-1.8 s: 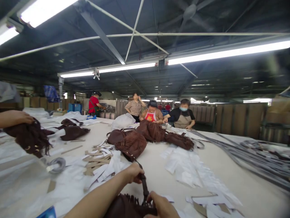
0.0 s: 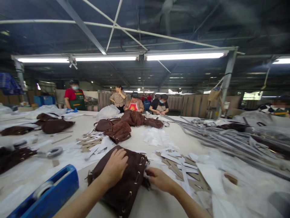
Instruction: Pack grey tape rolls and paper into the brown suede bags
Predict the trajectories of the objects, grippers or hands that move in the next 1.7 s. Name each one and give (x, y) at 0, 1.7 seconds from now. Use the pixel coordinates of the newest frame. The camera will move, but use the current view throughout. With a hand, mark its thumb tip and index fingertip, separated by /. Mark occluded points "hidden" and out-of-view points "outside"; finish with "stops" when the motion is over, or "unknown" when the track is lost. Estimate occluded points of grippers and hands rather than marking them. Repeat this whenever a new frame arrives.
brown suede fringed bag: (121, 179) (118, 170)
left hand: (126, 166)/(129, 163) (146, 184)/(147, 186)
right hand: (152, 178)/(146, 177) (155, 160)/(156, 161)

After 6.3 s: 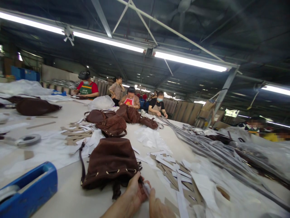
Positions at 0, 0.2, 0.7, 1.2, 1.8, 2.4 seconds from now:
grey tape roll: (146, 189) (145, 189) (155, 203) outside outside outside
left hand: (139, 172)/(143, 179) (139, 172)/(142, 179) (142, 172)/(146, 178) (152, 187)/(152, 188) (143, 168)/(151, 181) (140, 166)/(146, 167)

